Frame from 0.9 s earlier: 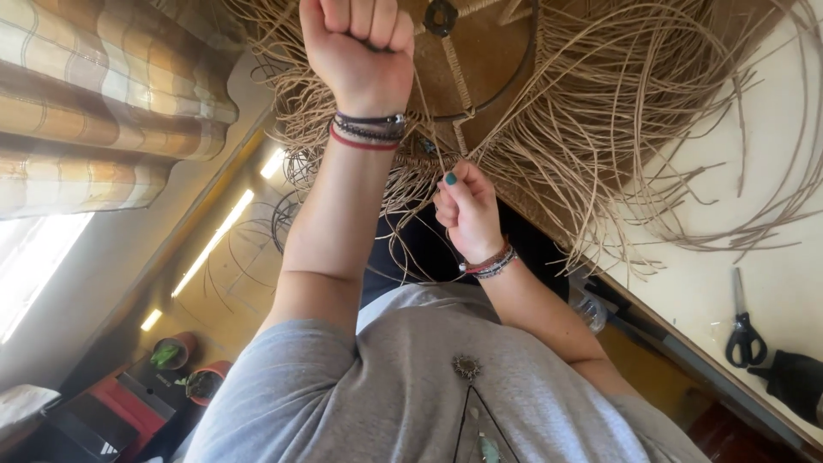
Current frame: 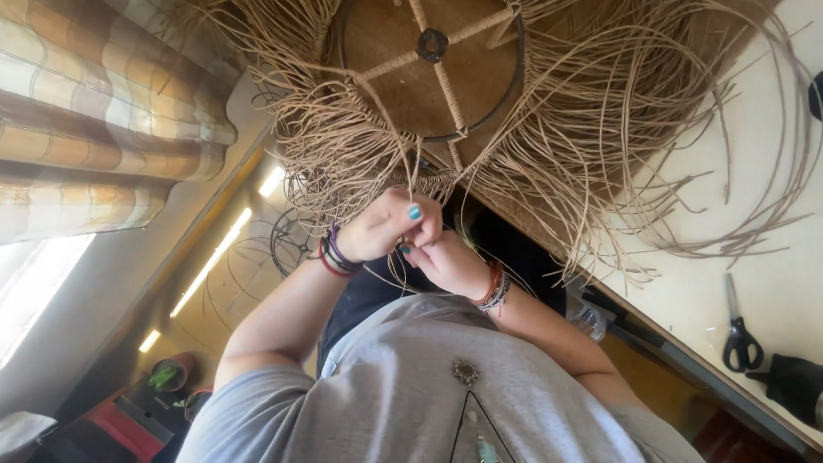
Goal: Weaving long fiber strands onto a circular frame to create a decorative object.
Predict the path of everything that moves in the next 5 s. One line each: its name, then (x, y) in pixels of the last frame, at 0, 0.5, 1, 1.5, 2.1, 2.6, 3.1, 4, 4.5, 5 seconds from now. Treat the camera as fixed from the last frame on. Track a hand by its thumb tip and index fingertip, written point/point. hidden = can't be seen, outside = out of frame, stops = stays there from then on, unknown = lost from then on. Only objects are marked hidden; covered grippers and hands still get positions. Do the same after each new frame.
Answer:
tan fiber strand: hidden hidden hidden (560, 272) (548, 316) (585, 269) (572, 291) (548, 286) (554, 256) (622, 322)
left hand: (419, 205)/(419, 248) (364, 221)/(349, 230) (489, 175)/(480, 171) (505, 265)/(511, 263) (570, 304)/(555, 304) (549, 257)/(558, 233) (566, 283)/(559, 263) (536, 289)/(536, 289) (493, 239)/(495, 240) (507, 254)/(507, 255)
right hand: (409, 249)/(411, 259) (475, 263)/(460, 237) (534, 256)/(526, 237) (709, 217)/(695, 204) (659, 241)/(615, 197) (624, 217)/(591, 227) (591, 267)/(576, 242) (570, 267)/(547, 247) (620, 273)/(591, 258) (669, 274)/(648, 235)

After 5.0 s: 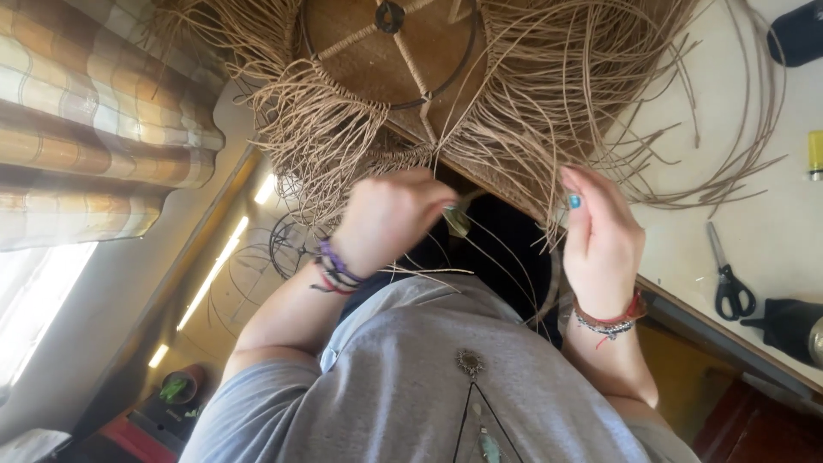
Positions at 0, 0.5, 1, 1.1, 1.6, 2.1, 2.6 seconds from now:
tan fiber strand: (556, 251) (505, 211) (501, 238) (505, 238) (487, 178) (480, 190) (442, 206)
left hand: (445, 203)/(445, 204) (468, 208)/(475, 209) (467, 190)/(473, 185) (465, 186)/(480, 172) (444, 155)/(470, 171) (475, 164)/(495, 176) (334, 94)/(347, 93)
right hand: (590, 196)/(567, 161) (519, 197)/(494, 191) (506, 201)/(480, 207) (514, 198)/(487, 201) (522, 185)/(495, 179) (479, 197)/(465, 217) (539, 246)/(530, 248)

